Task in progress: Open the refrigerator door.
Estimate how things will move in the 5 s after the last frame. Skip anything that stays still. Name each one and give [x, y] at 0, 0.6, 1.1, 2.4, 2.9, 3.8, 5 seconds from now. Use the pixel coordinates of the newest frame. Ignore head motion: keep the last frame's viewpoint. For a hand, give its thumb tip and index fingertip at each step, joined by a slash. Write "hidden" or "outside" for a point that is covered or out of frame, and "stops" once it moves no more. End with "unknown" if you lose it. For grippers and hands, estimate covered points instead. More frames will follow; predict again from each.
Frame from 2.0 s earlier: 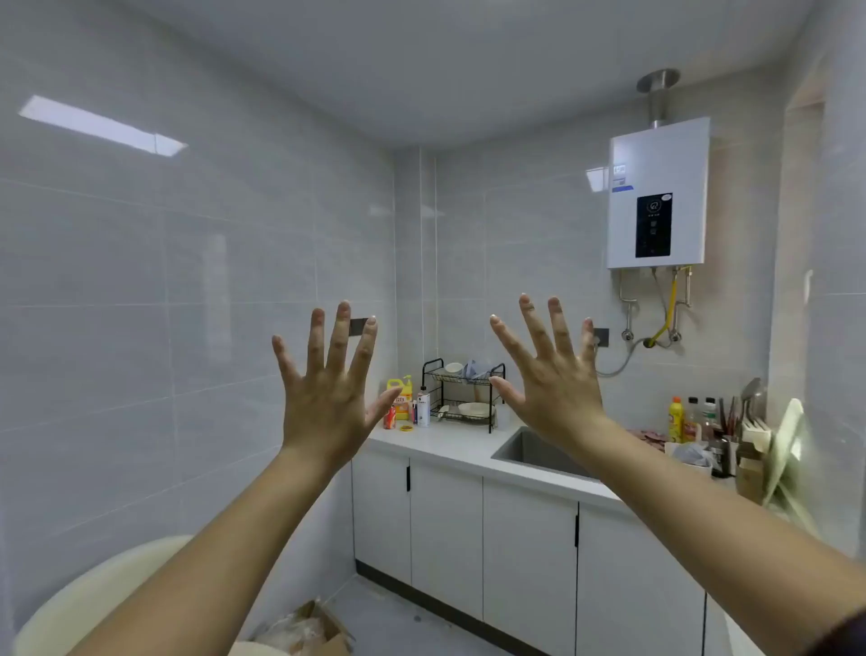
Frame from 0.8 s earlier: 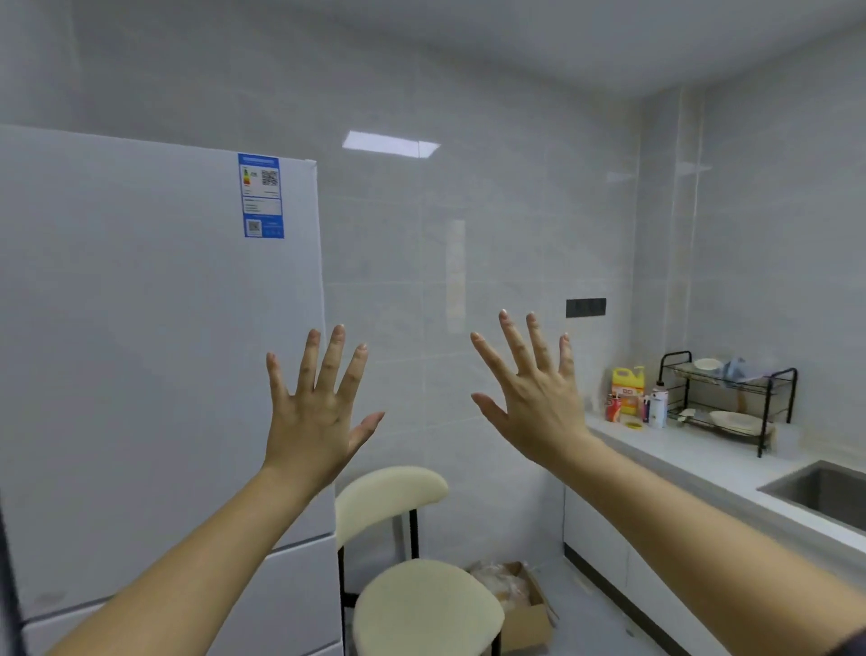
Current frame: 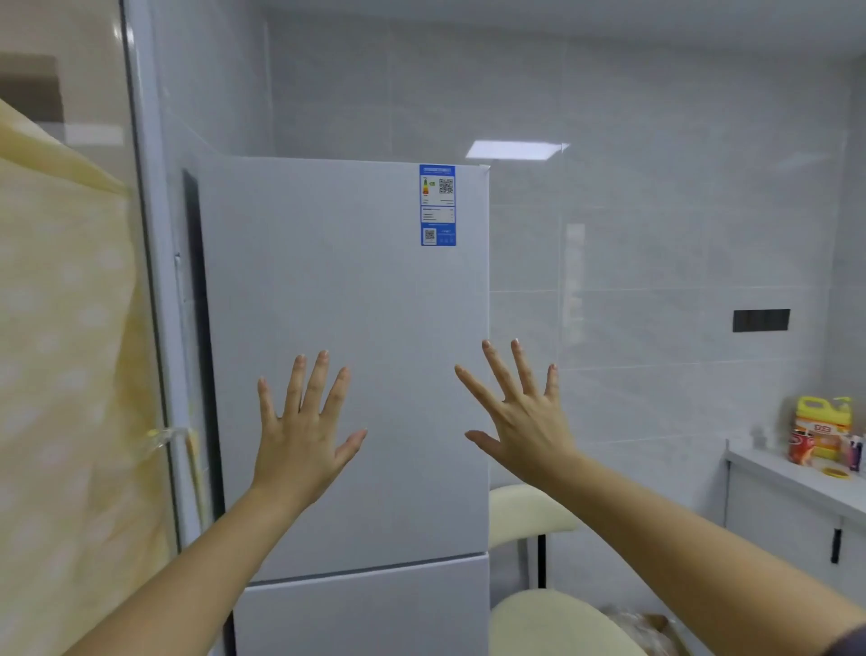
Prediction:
white refrigerator door: [349, 365] [349, 365] [349, 365] [346, 345] [341, 348] [355, 362] [378, 408]
left hand: [362, 424]/[338, 376] [280, 397]/[256, 351] [278, 390]/[224, 351] [265, 386]/[203, 388] [251, 410]/[194, 420] [263, 454]/[200, 464] [267, 494]/[268, 492]
right hand: [464, 435]/[464, 362] [367, 403]/[358, 344] [360, 406]/[355, 337] [358, 409]/[365, 339] [359, 409]/[372, 344] [367, 365]/[390, 315] [358, 333]/[391, 245]

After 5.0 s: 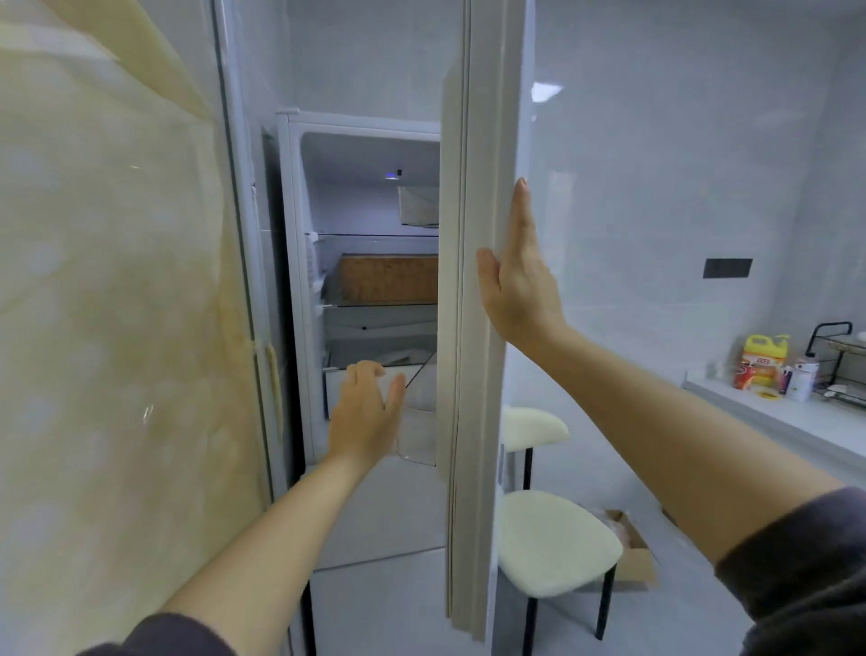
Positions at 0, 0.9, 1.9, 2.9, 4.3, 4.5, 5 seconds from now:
white refrigerator door: [483, 311] [564, 306] [618, 303] [616, 296] stops
left hand: [397, 375]/[387, 378] [495, 406]/[487, 434] [593, 377]/[580, 371] [601, 374]/[572, 392] [629, 381]/[628, 356] [711, 408]/[711, 377] outside
right hand: [492, 248]/[525, 181] [612, 283]/[670, 222] [747, 376]/[803, 322] [719, 363]/[738, 324] [687, 406]/[703, 382] [791, 449]/[814, 421] outside

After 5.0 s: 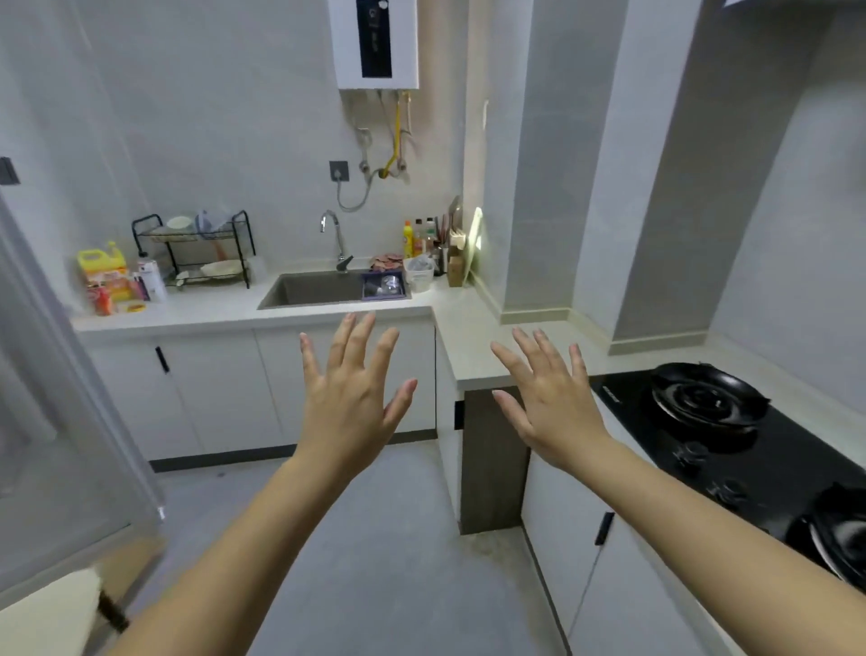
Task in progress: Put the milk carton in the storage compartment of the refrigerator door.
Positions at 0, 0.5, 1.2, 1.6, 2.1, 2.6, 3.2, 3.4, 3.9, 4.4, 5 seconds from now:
left hand: [412, 377]/[392, 334] [680, 431]/[658, 393] outside outside outside outside outside outside outside outside outside
right hand: [498, 389]/[497, 350] [794, 466]/[796, 425] outside outside outside outside outside outside outside outside outside

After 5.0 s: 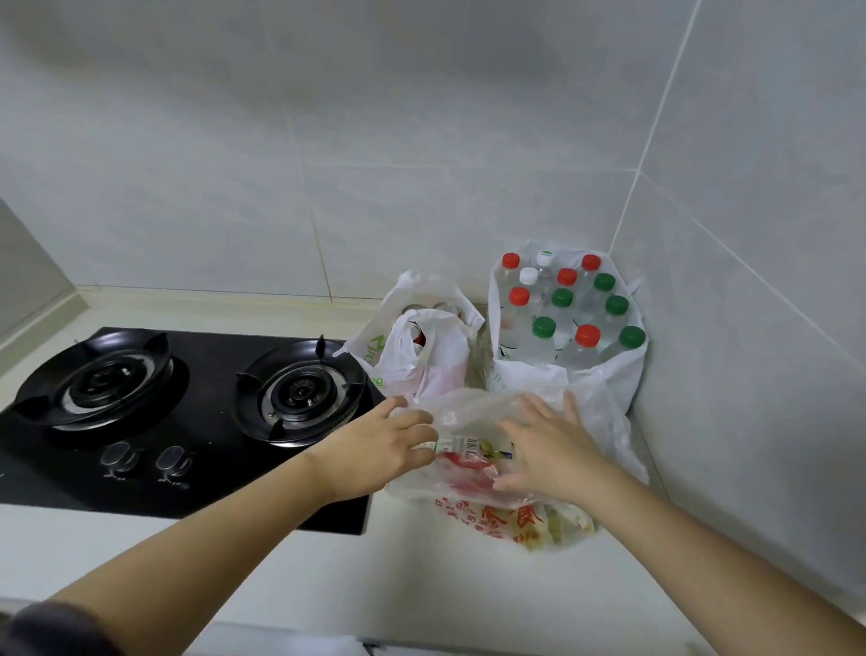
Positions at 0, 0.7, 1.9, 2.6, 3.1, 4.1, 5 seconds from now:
clear plastic bag with red print: [498, 473] [480, 483] [475, 491] stops
white and green milk carton: hidden [442, 471] [431, 470] [405, 460] [402, 463] [280, 455] [213, 571]
white and green milk carton: [457, 446] [457, 446] [430, 437] [432, 436] [447, 451] [316, 414] [262, 547]
left hand: [401, 443]/[420, 451] [396, 501]/[397, 419] [413, 477]/[406, 447] [430, 462]/[379, 435] [422, 465]/[379, 453] [292, 457]/[262, 416] [226, 594]/[205, 537]
right hand: [491, 478]/[493, 418] [493, 470]/[500, 433] [443, 459]/[439, 421] [439, 461]/[438, 427] [456, 473]/[470, 425] [322, 418]/[339, 387] [269, 575]/[298, 533]

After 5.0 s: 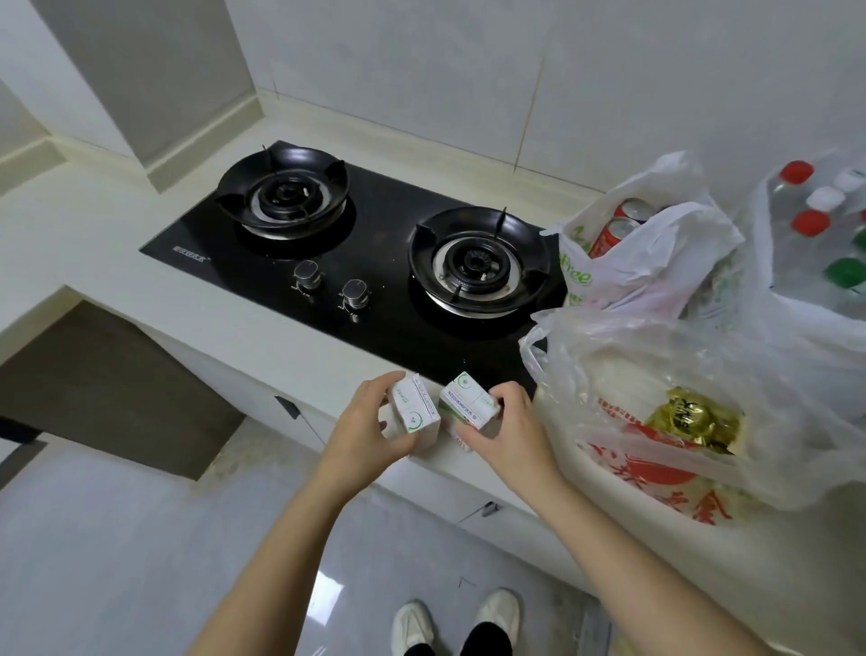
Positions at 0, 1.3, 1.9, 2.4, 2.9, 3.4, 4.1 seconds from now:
white and green milk carton: [414, 408] [412, 411] [264, 480] hidden hidden hidden hidden
white and green milk carton: [468, 406] [465, 416] [339, 405] outside hidden hidden hidden
left hand: [421, 431]/[407, 376] [420, 442]/[409, 387] [309, 500]/[243, 461] unknown
right hand: [455, 429]/[484, 402] [449, 456]/[455, 402] [332, 467]/[309, 387] outside unknown

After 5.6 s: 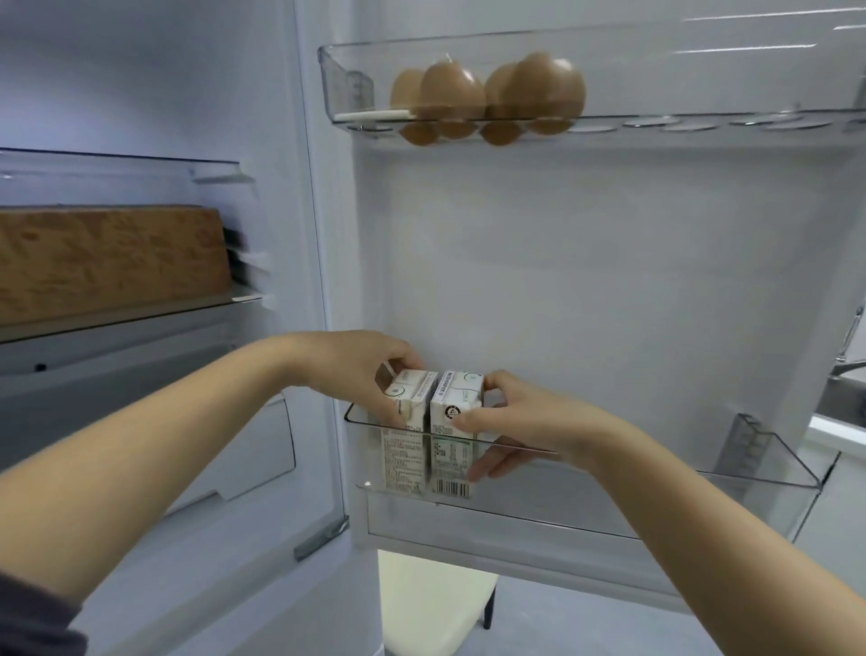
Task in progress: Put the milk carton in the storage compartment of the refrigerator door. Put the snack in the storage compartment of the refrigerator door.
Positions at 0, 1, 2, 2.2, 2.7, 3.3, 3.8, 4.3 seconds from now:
white and green milk carton: [409, 430] [386, 438] hidden hidden hidden hidden hidden hidden
white and green milk carton: [456, 433] [431, 441] hidden hidden hidden hidden hidden hidden
left hand: [403, 426]/[424, 384] [435, 389]/[422, 340] unknown
right hand: [449, 425]/[459, 400] [445, 424]/[456, 369] unknown

